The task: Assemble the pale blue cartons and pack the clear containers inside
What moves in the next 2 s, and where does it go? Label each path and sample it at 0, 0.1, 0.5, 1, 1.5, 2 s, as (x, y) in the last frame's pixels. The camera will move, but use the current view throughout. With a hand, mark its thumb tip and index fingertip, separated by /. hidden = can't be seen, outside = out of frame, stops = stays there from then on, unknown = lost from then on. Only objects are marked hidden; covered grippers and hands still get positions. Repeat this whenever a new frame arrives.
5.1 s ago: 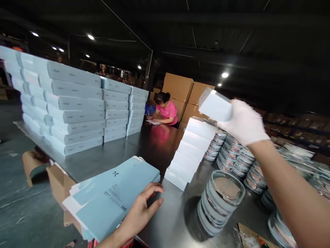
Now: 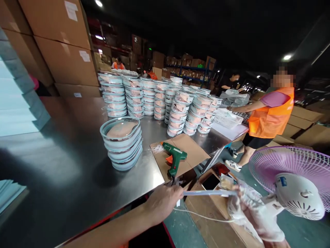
long translucent glue stick: (207, 194) (204, 176) (204, 180) (214, 159) (211, 159) (204, 154)
left hand: (179, 194)/(181, 197) (180, 193)/(182, 199) (194, 205)/(191, 202) (187, 160)/(186, 155) (188, 159)/(185, 155) (184, 161)/(182, 158)

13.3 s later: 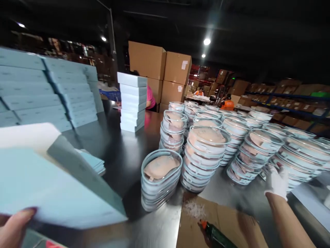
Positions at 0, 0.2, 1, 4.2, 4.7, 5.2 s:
pale blue folding carton: hidden (35, 171) (114, 183) outside outside outside
green hot glue gun: (219, 238) (219, 238) hidden outside (251, 243) (255, 234)
right hand: (269, 155)/(270, 152) (233, 179)/(234, 169) (134, 182)/(153, 156) outside unknown

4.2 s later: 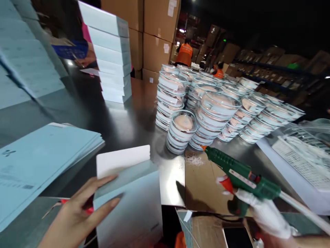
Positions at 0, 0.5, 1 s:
pale blue folding carton: (129, 203) (133, 205) (136, 205)
green hot glue gun: (241, 177) (241, 172) (241, 168)
long translucent glue stick: (305, 211) (278, 225) (262, 233)
left hand: (118, 194)/(119, 177) (123, 191)/(124, 174) (125, 195)/(126, 177)

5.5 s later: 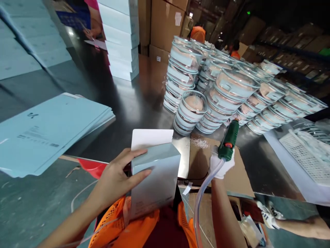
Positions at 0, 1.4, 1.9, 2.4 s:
pale blue folding carton: (154, 176) (164, 171) (159, 172) (153, 174)
green hot glue gun: (228, 141) hidden (200, 166) hidden
long translucent glue stick: (200, 196) hidden (239, 199) hidden
left hand: (149, 167)/(147, 152) (155, 174)/(156, 158) (149, 172)/(150, 155) (139, 180)/(146, 160)

